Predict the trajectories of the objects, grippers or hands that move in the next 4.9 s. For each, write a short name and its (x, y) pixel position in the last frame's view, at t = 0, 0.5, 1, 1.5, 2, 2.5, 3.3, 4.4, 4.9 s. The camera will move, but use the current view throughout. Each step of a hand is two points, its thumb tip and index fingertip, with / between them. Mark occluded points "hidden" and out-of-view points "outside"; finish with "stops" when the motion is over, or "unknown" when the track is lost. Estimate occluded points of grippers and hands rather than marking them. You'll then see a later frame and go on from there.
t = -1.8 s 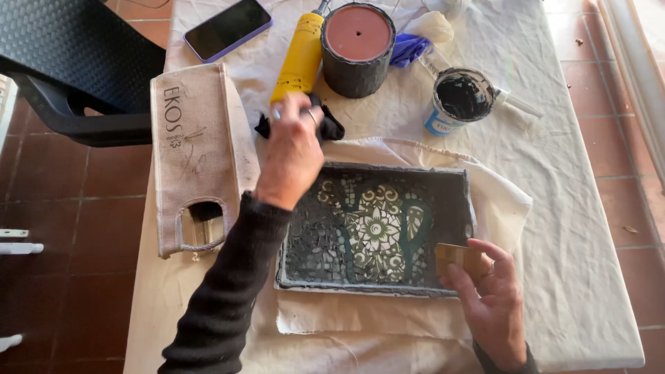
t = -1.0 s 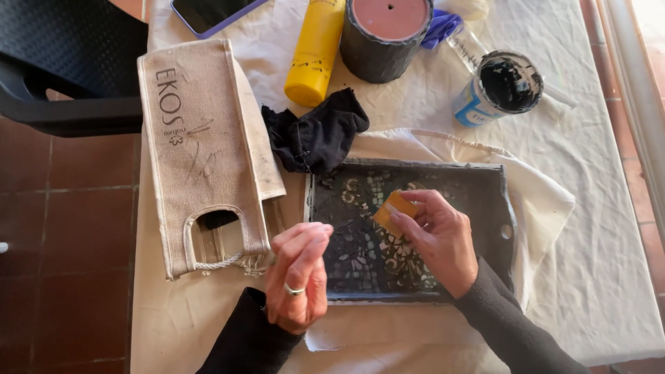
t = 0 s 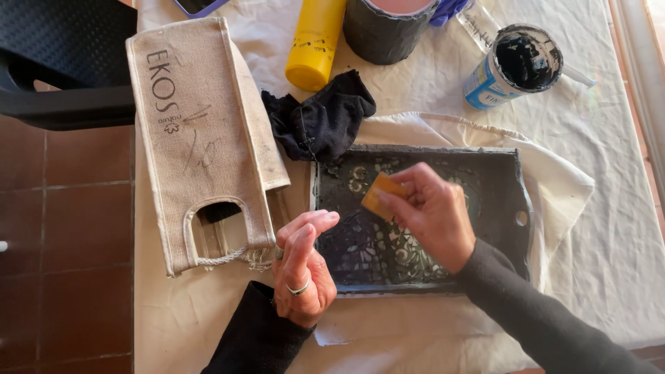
small yellow plastic card: (382, 196) (381, 192) (384, 192) (384, 195) (380, 201) (364, 195) (362, 201) (370, 211) (441, 223)
left hand: (324, 241)/(315, 230) (324, 243)/(314, 231) (322, 241)/(306, 236) (318, 242)/(305, 236) (319, 241)/(305, 235) (317, 239)/(304, 234) (319, 237)/(303, 238) (317, 239)/(306, 237) (342, 261)/(338, 265)
right hand: (384, 201)/(393, 188) (381, 197)/(392, 182) (381, 195)/(390, 176) (385, 198)/(388, 181) (387, 209)/(382, 189) (368, 200)/(365, 177) (365, 204)/(361, 185) (379, 218)/(367, 195) (430, 213)/(425, 189)

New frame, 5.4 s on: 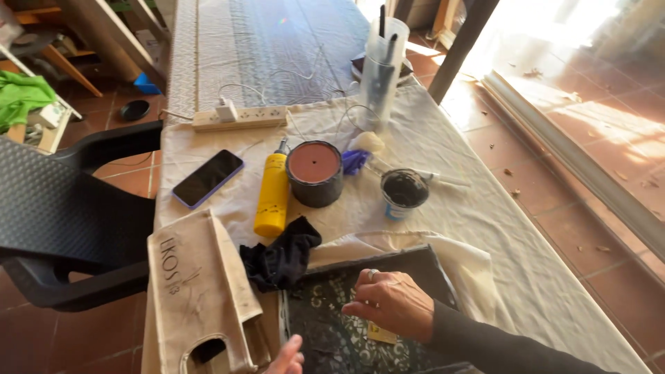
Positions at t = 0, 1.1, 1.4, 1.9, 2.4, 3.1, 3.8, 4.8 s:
black cloth rag: (281, 256) (281, 256) (281, 256) (281, 256) (281, 256) (281, 256) (287, 244) (254, 259)
clear spray bottle: (378, 168) (378, 168) (382, 160) (388, 146) (381, 276) (409, 311) (371, 304) (368, 343)
left hand: (295, 367)/(299, 347) (295, 360)/(287, 343) (324, 331)/(327, 314) (360, 278)/(365, 245) (365, 310)/(356, 280) (285, 328)/(287, 323) (254, 285)/(264, 251) (127, 317)/(92, 313)
right hand: (350, 310)/(368, 309) (398, 177)/(393, 174) (385, 176)/(394, 164) (415, 148)/(413, 148) (391, 296)/(397, 225) (389, 314)/(377, 252) (357, 317)/(328, 276) (365, 357)/(328, 323)

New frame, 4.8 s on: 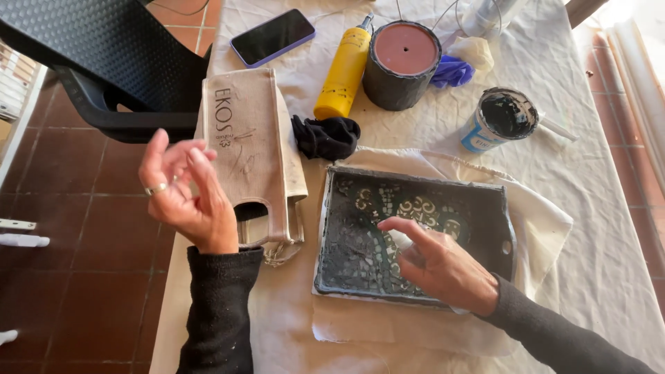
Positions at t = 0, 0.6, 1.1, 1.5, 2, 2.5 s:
clear spray bottle: (414, 255) (395, 267) (412, 202) (401, 260) (404, 277) (446, 289)
left hand: (195, 149)/(165, 131) (174, 150)/(133, 132) (174, 152)/(132, 133) (177, 152)/(136, 133) (173, 153)/(136, 134) (169, 155)/(130, 135)
right hand: (408, 266)/(381, 225) (398, 278)/(365, 248) (409, 221)/(384, 176) (401, 273)/(370, 246) (402, 288)/(369, 248) (444, 300)/(414, 268)

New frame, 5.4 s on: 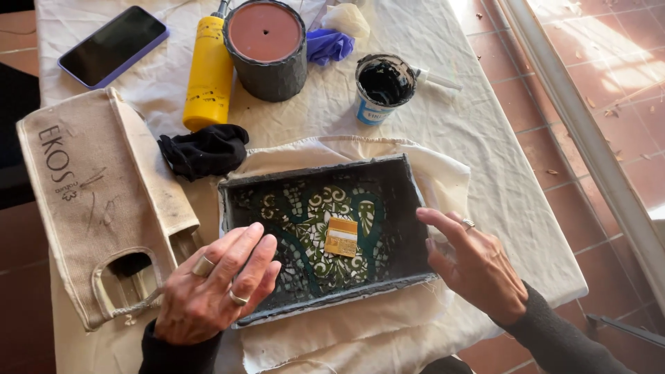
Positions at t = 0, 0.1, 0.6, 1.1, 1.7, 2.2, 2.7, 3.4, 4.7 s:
small yellow plastic card: (341, 237) (341, 237) (341, 237) (341, 237) (341, 237) (341, 237) (341, 237) (335, 259) (296, 247)
clear spray bottle: (441, 239) (439, 241) (412, 221) (383, 200) (314, 85) (304, 96) (310, 84) stops
left hand: (268, 254)/(266, 238) (264, 251)/(257, 233) (137, 228)/(111, 217) (226, 242)/(217, 235) (182, 231)/(171, 213) (187, 237)/(179, 221) (183, 233)/(176, 221) (174, 233)/(170, 215) (180, 223)/(165, 204)
right hand: (431, 254)/(422, 212) (431, 253)/(424, 216) (407, 279)/(383, 245) (377, 208)/(363, 169) (311, 112)/(317, 40) (305, 104)/(305, 51) (337, 146)/(332, 99) (336, 261)/(333, 252) (298, 244)/(297, 236)

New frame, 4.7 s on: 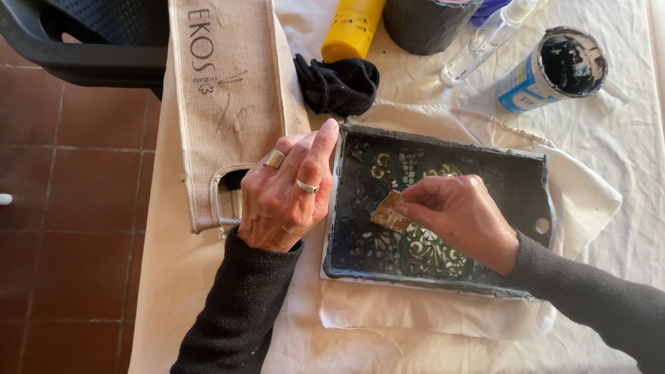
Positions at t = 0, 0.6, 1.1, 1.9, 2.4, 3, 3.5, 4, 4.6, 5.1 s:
small yellow plastic card: (393, 212) (395, 216) (401, 219) hidden hidden (424, 221) (394, 205) (385, 209) stops
left hand: (317, 150)/(330, 125) (318, 156)/(330, 127) (324, 155)/(337, 124) (528, 284)/(533, 250) (460, 326)/(464, 325) (306, 117)/(281, 88) (322, 137)/(321, 130) (319, 134)/(325, 126) (313, 138)/(314, 113) (310, 130)/(316, 105)
right hand: (405, 210)/(404, 201) (409, 211)/(411, 212) (417, 216)/(414, 208) outside outside (435, 213)/(432, 208) (399, 208)/(401, 201) (390, 207)/(396, 206) stops

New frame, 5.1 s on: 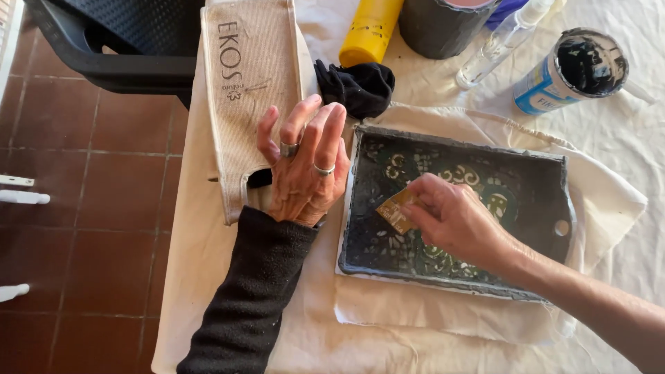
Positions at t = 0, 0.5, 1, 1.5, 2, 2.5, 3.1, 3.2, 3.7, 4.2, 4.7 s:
small yellow plastic card: (398, 210) (402, 239) (396, 239) (385, 229) (376, 226) (374, 233) (377, 237) (369, 235) (372, 231) (386, 229) (392, 225)
left hand: (331, 132)/(340, 106) (335, 137)/(345, 106) (340, 136)/(348, 119) (345, 138)/(350, 116) (345, 138)/(350, 116) (344, 140)/(348, 117) (345, 138)/(347, 117) (344, 138)/(347, 117) (344, 140)/(347, 116) (351, 141)/(349, 119) (352, 141)/(350, 117)
right hand: (406, 212)/(409, 207) (420, 252)/(411, 244) (411, 250)/(400, 241) (400, 244)/(388, 233) (392, 241)/(379, 230) (388, 248)/(380, 236) (393, 253)/(382, 240) (384, 251)/(375, 239) (386, 248)/(380, 236) (395, 242)/(390, 237) (398, 237)/(393, 232)

